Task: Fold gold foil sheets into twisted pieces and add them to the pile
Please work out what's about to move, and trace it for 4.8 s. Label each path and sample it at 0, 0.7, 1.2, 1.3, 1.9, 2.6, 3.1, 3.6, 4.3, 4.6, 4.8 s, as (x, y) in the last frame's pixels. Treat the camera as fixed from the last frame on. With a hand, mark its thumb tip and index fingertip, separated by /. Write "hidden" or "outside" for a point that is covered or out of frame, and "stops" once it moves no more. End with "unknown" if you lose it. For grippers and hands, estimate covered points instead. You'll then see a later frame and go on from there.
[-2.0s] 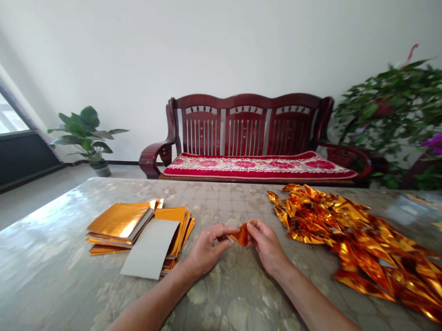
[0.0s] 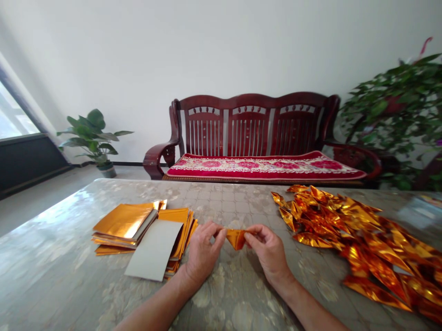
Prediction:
folded gold foil piece: (236, 238) (236, 236) (238, 237) (238, 237) (235, 237) (235, 243) (234, 245) (233, 248) (236, 249) (238, 252) (238, 247)
left hand: (223, 229)/(224, 237) (216, 220)/(221, 233) (227, 229)/(230, 229) (228, 230)/(230, 229) (226, 231)/(221, 228) (223, 239)/(226, 239) (224, 243)/(228, 244) (223, 245)/(227, 246) (230, 249)/(235, 256) (232, 250)/(235, 260) (226, 245)/(230, 253)
right hand: (245, 232)/(248, 233) (245, 231)/(248, 232) (245, 231)/(248, 232) (245, 231)/(248, 232) (244, 234)/(246, 234) (248, 240)/(242, 240) (246, 243)/(238, 241) (246, 244)/(236, 244) (240, 246)/(236, 249) (239, 244)/(238, 254) (244, 241)/(238, 241)

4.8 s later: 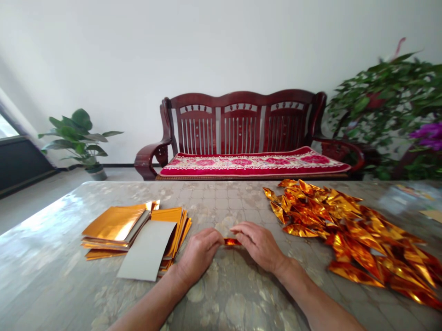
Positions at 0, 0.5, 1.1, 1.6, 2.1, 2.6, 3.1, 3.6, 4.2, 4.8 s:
left hand: (219, 241)/(223, 248) (216, 238)/(220, 244) (219, 241)/(226, 246) (219, 241)/(225, 244) (221, 241)/(226, 243) (222, 240)/(228, 243) (226, 242)/(229, 246) (227, 242)/(230, 248) (228, 244)/(230, 250) (222, 238)/(225, 236)
right hand: (236, 235)/(231, 236) (238, 240)/(230, 244) (235, 242)/(228, 244) (234, 242)/(228, 244) (236, 242)/(230, 245) (233, 244)/(229, 249) (235, 240)/(232, 246) (236, 241)/(234, 248) (238, 243)/(236, 248) (233, 241)/(230, 248)

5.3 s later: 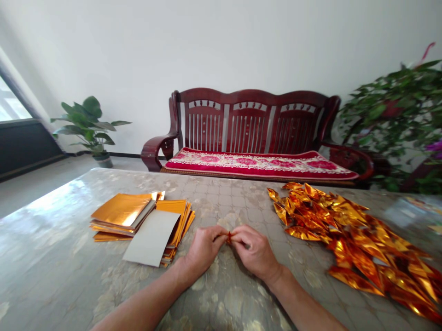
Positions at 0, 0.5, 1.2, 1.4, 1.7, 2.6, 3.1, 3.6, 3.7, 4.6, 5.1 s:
left hand: (226, 236)/(232, 238) (226, 234)/(233, 235) (223, 230)/(232, 226) (221, 233)/(233, 225) (224, 231)/(231, 226) (225, 231)/(223, 232) (229, 232)/(224, 234) (225, 234)/(225, 238) (224, 234)/(223, 239) (221, 237)/(224, 243) (219, 240)/(223, 248)
right hand: (236, 238)/(231, 244) (237, 236)/(231, 239) (240, 232)/(232, 232) (244, 234)/(232, 231) (246, 233)/(231, 230) (239, 235)/(229, 236) (239, 235)/(230, 240) (238, 237)/(229, 241) (238, 237)/(229, 242) (235, 237)/(229, 237) (236, 236)/(228, 235)

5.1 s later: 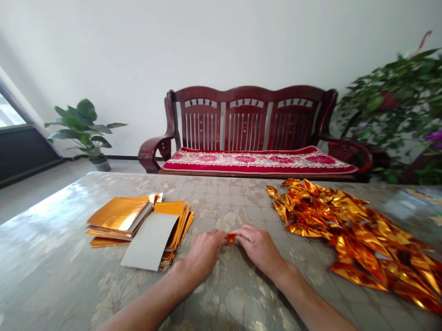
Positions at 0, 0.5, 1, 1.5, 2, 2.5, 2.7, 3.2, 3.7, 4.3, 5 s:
left hand: (219, 240)/(223, 249) (220, 238)/(222, 245) (219, 243)/(224, 248) (219, 246)/(225, 250) (224, 234)/(227, 237) (225, 236)/(228, 241) (224, 235)/(229, 239) (220, 240)/(233, 237) (221, 233)/(227, 237) (221, 235)/(221, 241) (218, 233)/(219, 236)
right hand: (236, 236)/(228, 235) (235, 238)/(229, 242) (236, 240)/(231, 247) (239, 241)/(235, 251) (241, 233)/(234, 226) (237, 235)/(232, 240) (239, 235)/(231, 238) (242, 233)/(232, 234) (240, 234)/(232, 221) (237, 235)/(230, 235) (234, 241)/(229, 238)

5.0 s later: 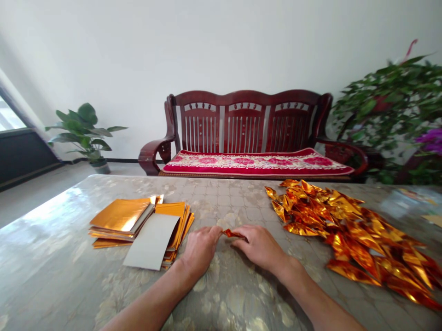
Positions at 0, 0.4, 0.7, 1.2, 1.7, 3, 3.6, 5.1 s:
folded gold foil piece: (230, 234) (228, 236) (228, 236) (229, 237) (228, 243) (230, 236) stops
left hand: (219, 233)/(220, 236) (222, 235)/(223, 239) (223, 236)/(226, 241) (224, 239)/(225, 248) (222, 242)/(222, 252) (223, 238)/(232, 235) (219, 237)/(230, 234) (228, 239)/(230, 244)
right hand: (234, 240)/(229, 238) (236, 238)/(234, 243) (234, 237)/(235, 244) (234, 238)/(235, 248) (235, 241)/(232, 248) (235, 233)/(230, 238) (235, 233)/(228, 235) (237, 236)/(234, 243)

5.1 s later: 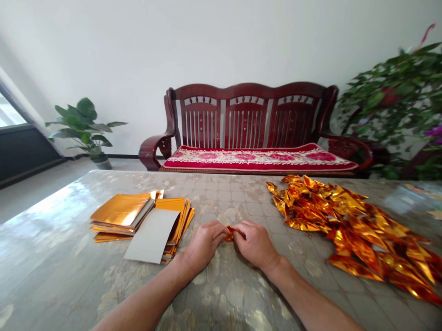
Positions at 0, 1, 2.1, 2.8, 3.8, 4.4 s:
left hand: (227, 233)/(230, 238) (230, 235)/(228, 245) (227, 236)/(229, 243) (226, 231)/(233, 226) (221, 227)/(228, 226) (222, 233)/(224, 241)
right hand: (237, 230)/(234, 237) (239, 235)/(237, 242) (237, 236)/(237, 245) (238, 229)/(235, 235) (236, 228)/(231, 225) (235, 230)/(228, 232)

